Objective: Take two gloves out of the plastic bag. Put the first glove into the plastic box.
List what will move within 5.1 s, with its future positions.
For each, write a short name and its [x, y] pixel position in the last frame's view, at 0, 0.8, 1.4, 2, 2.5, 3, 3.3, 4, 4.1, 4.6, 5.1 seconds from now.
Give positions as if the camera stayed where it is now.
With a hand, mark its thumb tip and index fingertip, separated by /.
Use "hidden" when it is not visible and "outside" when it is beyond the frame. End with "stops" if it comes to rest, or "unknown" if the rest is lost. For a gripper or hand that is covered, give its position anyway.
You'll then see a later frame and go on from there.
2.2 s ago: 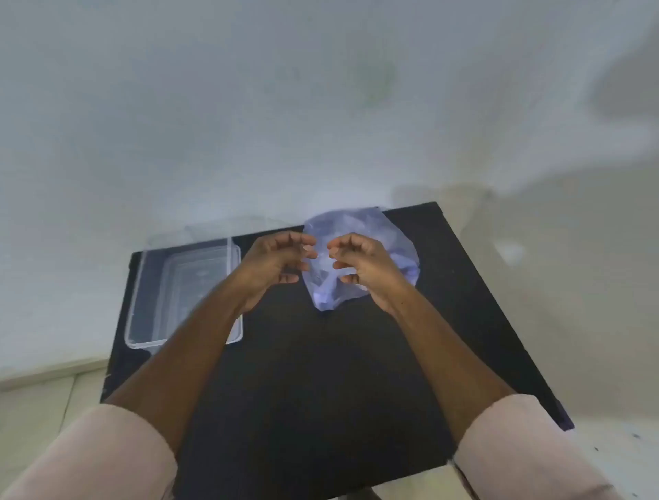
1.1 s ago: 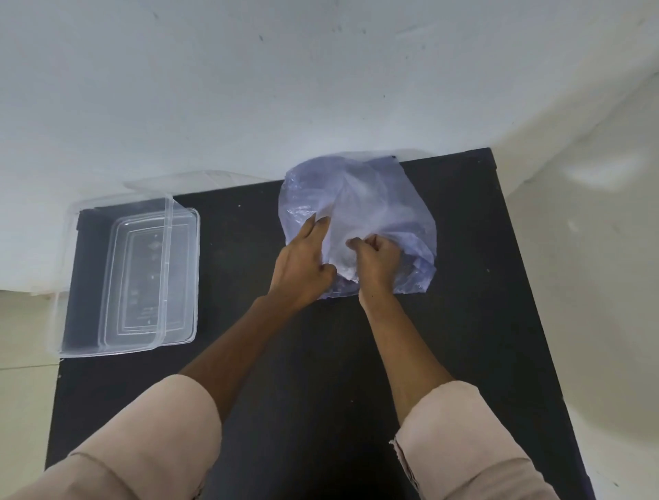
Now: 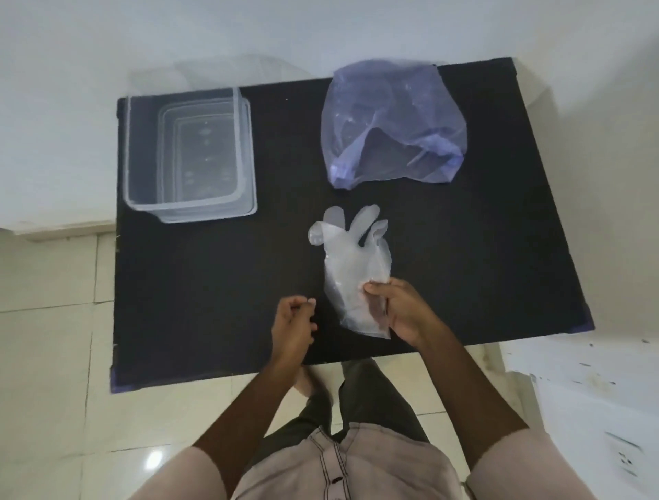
clear plastic glove: [355, 268] [335, 278] [333, 279] [334, 280] [336, 277] [335, 275] [335, 275] [357, 252] [370, 249] [423, 202] [449, 130]
clear plastic glove: [355, 273] [338, 286] hidden hidden hidden [319, 306] [334, 285] stops
left hand: [312, 303]/[311, 304] [296, 312]/[306, 320] [274, 305]/[305, 317] [275, 303]/[308, 317] [285, 306]/[308, 318] [287, 322]/[284, 313] [329, 361]/[312, 321] [322, 334]/[320, 304] [322, 284]/[315, 249] [395, 112]/[392, 113] [337, 65]/[339, 41]
right hand: [362, 290]/[356, 288] [358, 288]/[375, 278] [299, 330]/[313, 321] [296, 335]/[313, 321] [312, 312]/[314, 314] [336, 292]/[336, 300] [334, 286]/[336, 294] [372, 181]/[372, 199] [379, 164]/[379, 188] outside outside

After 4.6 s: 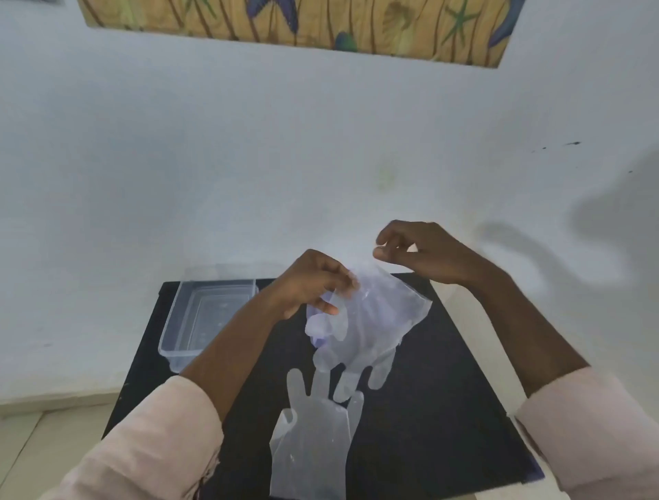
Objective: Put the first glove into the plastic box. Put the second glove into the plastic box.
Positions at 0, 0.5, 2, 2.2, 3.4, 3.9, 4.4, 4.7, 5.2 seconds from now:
clear plastic glove: [369, 322] [372, 297] [240, 288] [226, 277] [223, 312] [220, 323] stops
left hand: [354, 287]/[353, 288] [330, 270]/[330, 262] [209, 246]/[216, 247] [196, 236]/[202, 236] [193, 326]/[192, 329] [192, 333]/[191, 322] [265, 368]/[271, 363] [283, 438]/[291, 436] [276, 483]/[282, 482]
right hand: [377, 256]/[379, 251] [392, 246]/[391, 247] [261, 244]/[254, 245] [243, 235]/[238, 236] [232, 326]/[234, 328] [234, 328]/[233, 330] [289, 359]/[289, 359] [329, 463]/[334, 461] [335, 487]/[342, 481]

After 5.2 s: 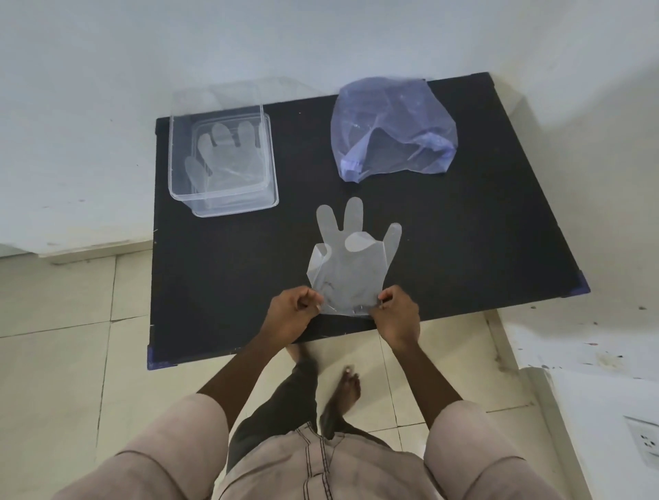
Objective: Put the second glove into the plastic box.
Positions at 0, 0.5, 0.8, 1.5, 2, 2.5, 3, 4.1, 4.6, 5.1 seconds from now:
clear plastic glove: [350, 265] [350, 266] [350, 265] [353, 255] [348, 245] [352, 210] [308, 189] [228, 110] [240, 155] [236, 162]
left hand: [316, 306]/[321, 305] [311, 309]/[316, 310] [313, 316]/[313, 305] [320, 276]/[318, 275] [317, 224]/[320, 224] [295, 159]/[309, 156] [237, 107]/[253, 125] [179, 122]/[186, 130] [204, 169]/[201, 174] [200, 163]/[199, 148]
right hand: [372, 307]/[379, 302] [377, 312]/[383, 321] [372, 305]/[371, 314] [362, 294]/[393, 261] [377, 234]/[374, 234] [388, 146]/[382, 148] [312, 103]/[302, 106] [233, 116]/[235, 122] [248, 162]/[248, 166] [249, 157]/[248, 148]

